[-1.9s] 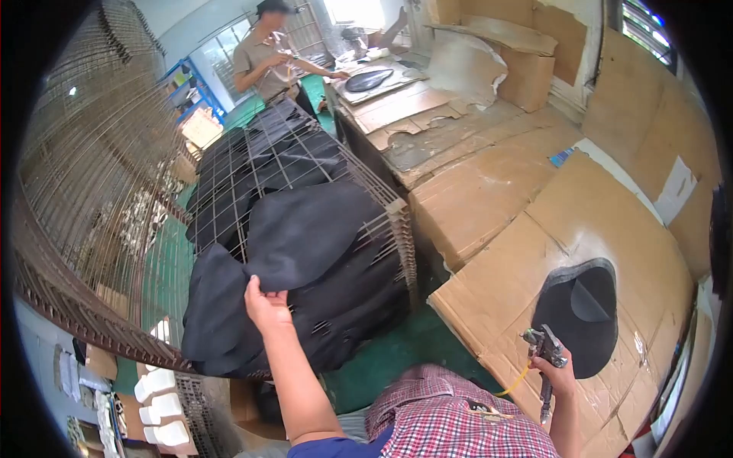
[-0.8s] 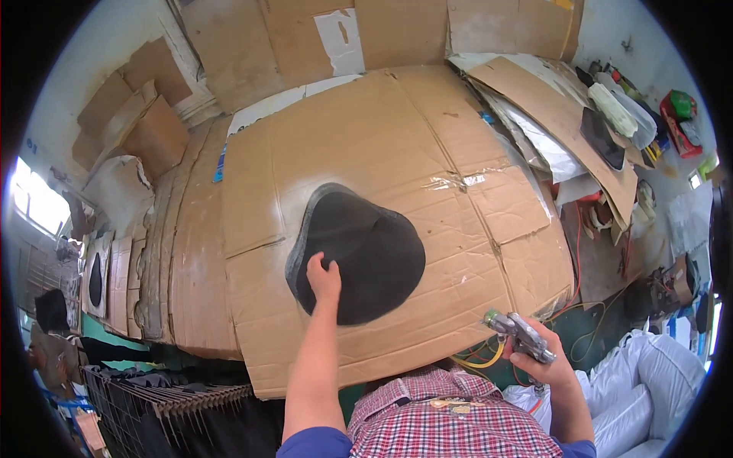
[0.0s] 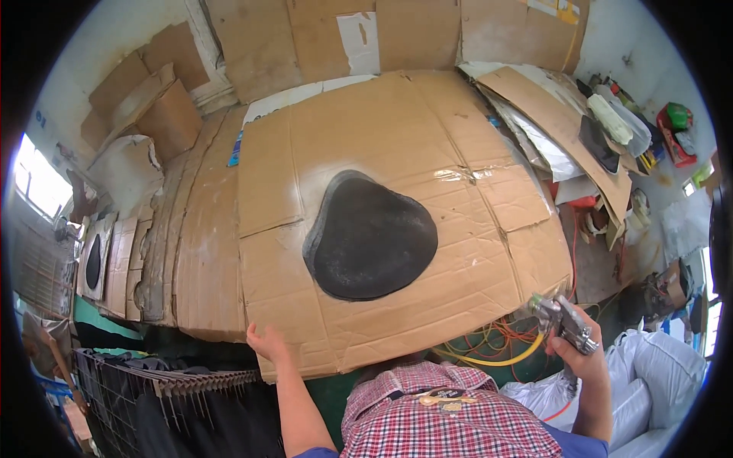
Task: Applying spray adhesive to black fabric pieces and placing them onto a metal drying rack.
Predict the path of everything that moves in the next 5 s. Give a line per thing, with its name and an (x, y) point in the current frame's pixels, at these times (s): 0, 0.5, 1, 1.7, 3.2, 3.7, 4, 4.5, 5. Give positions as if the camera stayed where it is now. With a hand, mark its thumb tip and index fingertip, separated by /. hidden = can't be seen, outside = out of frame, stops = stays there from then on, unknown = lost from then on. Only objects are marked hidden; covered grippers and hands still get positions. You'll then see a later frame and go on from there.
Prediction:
metal spray gun: (566, 322) (544, 322) (549, 309) (567, 304) (426, 353) (305, 430) (275, 439) (393, 370) (551, 335)
black fabric piece: (373, 239) (373, 239) (373, 239) (375, 239) (150, 404) hidden hidden hidden hidden
left hand: (268, 329)/(254, 324) (275, 329)/(263, 322) (311, 291)/(308, 288) (329, 284)/(325, 281) (98, 385)/(83, 370) unknown
right hand: (552, 341)/(556, 304) (530, 344)/(535, 302) (537, 333)/(539, 293) (562, 327)/(559, 292) (432, 379)/(409, 345) (318, 451)/(293, 419) outside/(270, 431) (393, 392)/(379, 360) (535, 355)/(540, 319)

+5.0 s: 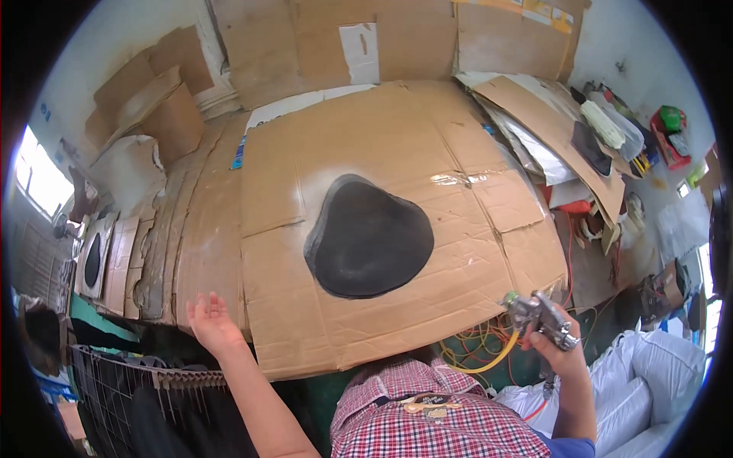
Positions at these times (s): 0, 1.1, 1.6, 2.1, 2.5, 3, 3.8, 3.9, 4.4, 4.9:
metal spray gun: (544, 318) (527, 344) (546, 312) (548, 325) (543, 328) (543, 312) (434, 354) (415, 364) (337, 408) (392, 388)
black fabric piece: (372, 240) (372, 240) (372, 240) (372, 240) (373, 240) (375, 225) (149, 378) (121, 378) hidden (95, 407)
left hand: (200, 299)/(189, 299) (269, 307)/(255, 303) (321, 288)/(319, 282) (328, 280)/(320, 278) (330, 270)/(327, 268) (343, 234)/(332, 217) (78, 337)/(74, 332) (60, 348)/(57, 342) unknown
right hand: (530, 338)/(532, 304) (515, 371)/(515, 329) (534, 338)/(531, 305) (548, 348)/(543, 313) (539, 351)/(538, 313) (536, 336)/(532, 300) (438, 379)/(424, 335) (420, 388)/(403, 347) (343, 431)/(327, 400) (390, 411)/(377, 371)

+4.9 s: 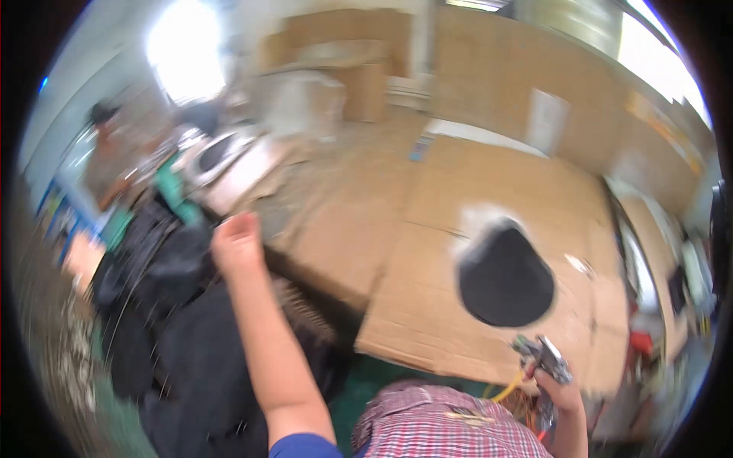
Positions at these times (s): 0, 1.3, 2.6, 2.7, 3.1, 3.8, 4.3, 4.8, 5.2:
metal spray gun: (545, 357) (627, 353) (629, 345) (635, 332) (622, 335) (628, 331) (635, 352) (625, 341) (629, 352)
black fabric piece: (506, 278) (506, 278) (506, 278) (506, 278) (515, 266) (563, 205) (495, 214) (455, 241) (449, 247)
left hand: (230, 219)/(231, 218) (426, 288)/(415, 281) (471, 281)/(467, 277) (471, 282)/(463, 277) (468, 279)/(456, 274) (537, 176)/(534, 162) (426, 186)/(439, 166) (375, 220)/(389, 200) (372, 224)/(390, 208)
right hand: (537, 375)/(538, 343) (617, 359)/(622, 343) (625, 355)/(626, 334) (628, 346)/(631, 326) (617, 352)/(618, 327) (623, 341)/(622, 323) (627, 363)/(630, 343) (616, 350)/(622, 331) (621, 364)/(625, 341)

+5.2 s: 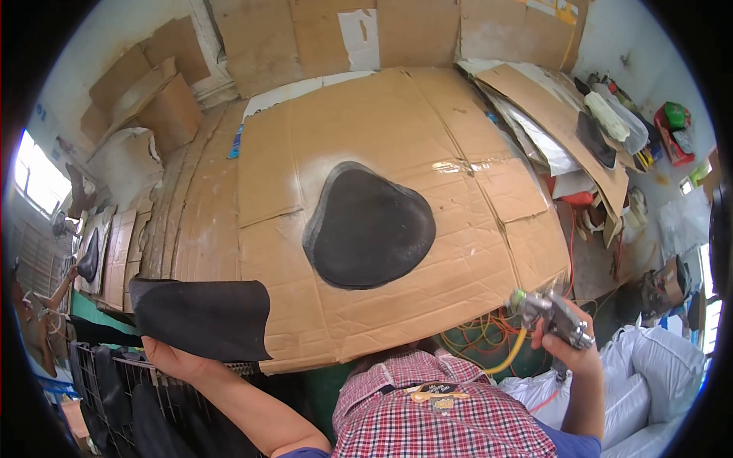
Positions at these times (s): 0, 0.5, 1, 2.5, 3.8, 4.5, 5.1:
metal spray gun: (554, 317) (568, 311) (562, 341) (405, 320) (365, 378) (519, 271) (484, 280)
black fabric piece: (204, 317) (217, 318) (219, 318) (108, 384) outside stops
black fabric piece: (372, 228) (372, 228) (372, 228) (372, 228) (372, 228) (376, 227) (297, 176)
right hand: (544, 341)/(544, 300) (554, 337)/(556, 298) (556, 358)/(557, 322) (420, 343)/(398, 319) (378, 399)/(356, 376) (514, 291)/(511, 272) (480, 305)/(474, 279)

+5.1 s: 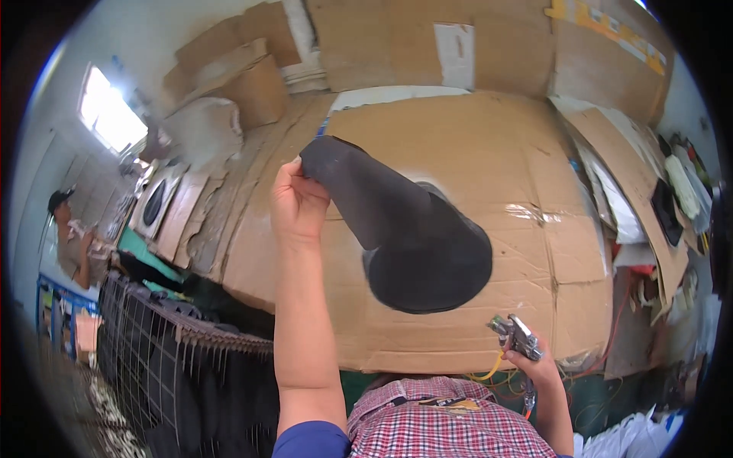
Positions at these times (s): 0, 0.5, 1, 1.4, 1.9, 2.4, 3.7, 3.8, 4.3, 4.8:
metal spray gun: (517, 337) (430, 366) (383, 382) (410, 375) (398, 385) (421, 389) (560, 395) (559, 406) (551, 388) (568, 370)
black fabric piece: (372, 197) (120, 372) (160, 396) (163, 389) (175, 374) (170, 378) stops
left hand: (300, 162)/(311, 150) (110, 381)/(108, 370) (164, 441)/(162, 439) (140, 367)/(137, 356) (149, 342)/(153, 337) (131, 331)/(127, 319) (297, 303)/(286, 286) (302, 304)/(291, 287) (369, 295)/(369, 287) (388, 279)/(382, 274)
right hand: (505, 359)/(508, 332) (428, 386)/(422, 364) (386, 404)/(376, 377) (407, 397)/(401, 376) (393, 404)/(395, 386) (411, 407)/(414, 386) (543, 408)/(559, 378) (539, 417)/(554, 387) (541, 401)/(550, 368) (550, 390)/(561, 357)

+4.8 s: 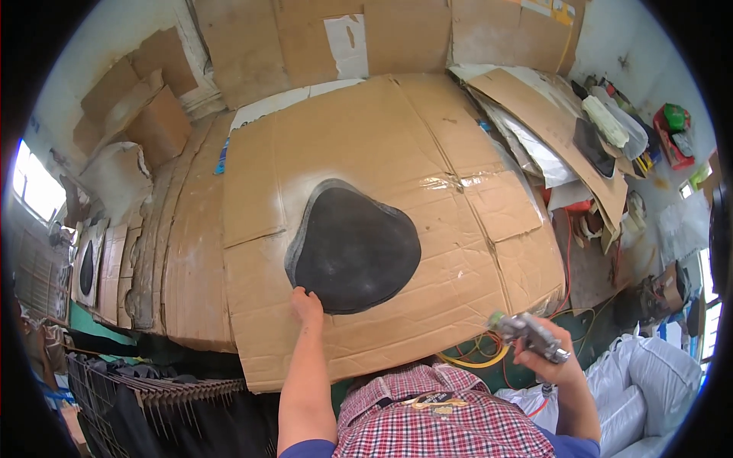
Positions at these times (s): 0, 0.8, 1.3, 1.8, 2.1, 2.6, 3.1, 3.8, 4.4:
metal spray gun: (531, 335) (550, 332) (533, 313) (462, 332) (365, 379) (255, 456) (260, 451) (504, 369) (500, 353)
black fabric piece: (356, 250) (363, 248) (366, 177) (177, 182) (115, 380) hidden hidden hidden hidden
left hand: (312, 295)/(305, 292) (319, 283)/(310, 282) (312, 152)/(306, 144) (113, 199)/(106, 170) unknown
right hand: (518, 362)/(518, 325) (540, 356)/(538, 322) (526, 333)/(522, 300) (456, 360)/(447, 322) (374, 407)/(353, 378) outside/(250, 450) outside/(253, 446) (487, 393)/(492, 353) (484, 379)/(489, 339)

